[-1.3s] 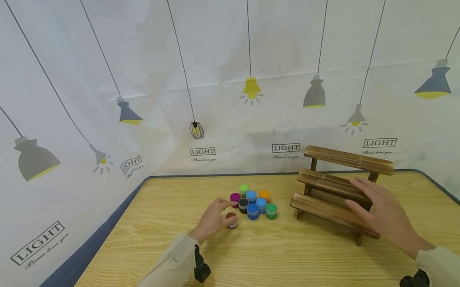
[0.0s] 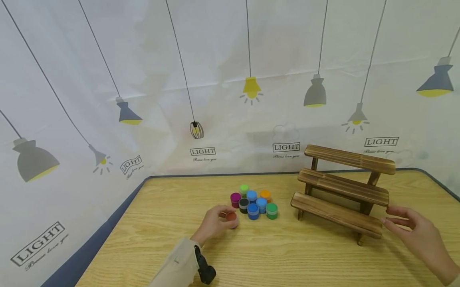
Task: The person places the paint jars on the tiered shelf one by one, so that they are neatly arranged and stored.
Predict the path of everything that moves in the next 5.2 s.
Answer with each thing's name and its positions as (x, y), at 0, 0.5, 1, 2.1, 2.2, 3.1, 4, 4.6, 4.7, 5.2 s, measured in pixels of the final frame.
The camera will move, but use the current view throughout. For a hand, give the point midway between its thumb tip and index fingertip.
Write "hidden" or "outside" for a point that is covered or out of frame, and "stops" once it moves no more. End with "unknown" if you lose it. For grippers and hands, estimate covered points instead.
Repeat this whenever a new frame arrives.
red-brown paint jar: (231, 218) (231, 219) hidden (234, 216) (234, 216) (267, 219) (291, 213) (303, 194) (309, 189) (333, 169)
right hand: (376, 210) (367, 213) (364, 215) (364, 215) (364, 215) (364, 216) (363, 215) (359, 213) stops

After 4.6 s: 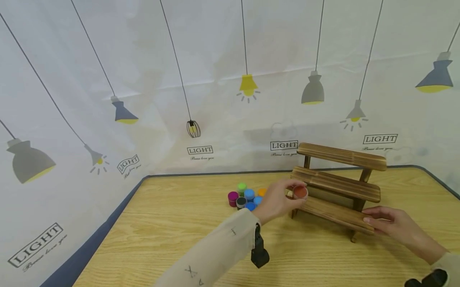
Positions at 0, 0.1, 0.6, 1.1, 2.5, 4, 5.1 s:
red-brown paint jar: (300, 193) (306, 188) (329, 167) (346, 162) (353, 155) (366, 156) (366, 156)
left hand: (303, 192) (309, 186) (333, 165) (348, 159) (353, 151) (362, 151) (305, 167)

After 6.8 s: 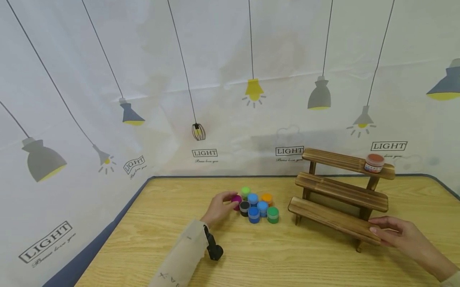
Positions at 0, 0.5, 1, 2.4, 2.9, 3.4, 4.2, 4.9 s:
magenta paint jar: (236, 202) (234, 203) (234, 205) (230, 201) (247, 196) (277, 198) (327, 183) (338, 157)
left hand: (238, 195) (238, 196) (237, 198) (234, 195) (250, 191) (280, 194) (329, 180) (338, 153)

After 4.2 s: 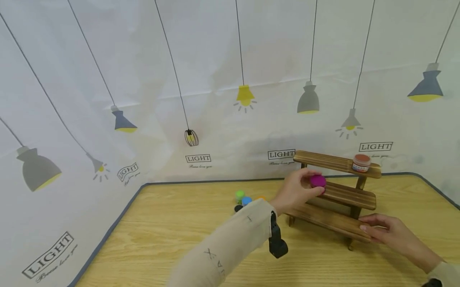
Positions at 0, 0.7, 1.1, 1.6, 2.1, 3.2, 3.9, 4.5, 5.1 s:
magenta paint jar: (318, 183) (326, 158) (329, 160) (331, 159) stops
left hand: (319, 180) (327, 155) (329, 155) (330, 154) (330, 153) (315, 164) (287, 192) (243, 194) (240, 204)

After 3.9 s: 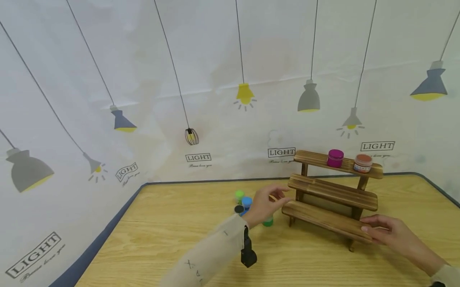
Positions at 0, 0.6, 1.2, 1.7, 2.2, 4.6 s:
black paint jar: (239, 210) (239, 210) (238, 211) (237, 212) (235, 217) (275, 201)
left hand: (287, 192) (243, 194) (240, 204) (240, 207) (238, 212) (278, 198)

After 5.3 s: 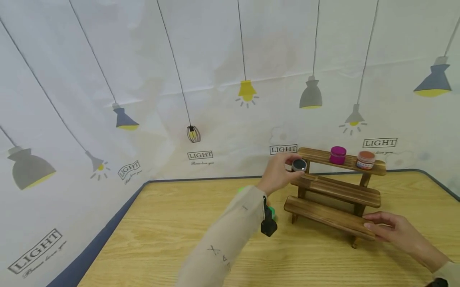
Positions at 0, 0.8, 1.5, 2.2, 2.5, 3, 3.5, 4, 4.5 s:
black paint jar: (299, 167) (314, 152) stops
left hand: (301, 166) (314, 148) (313, 148) (312, 147) (307, 152) (282, 168) (259, 183) (244, 183) (241, 186)

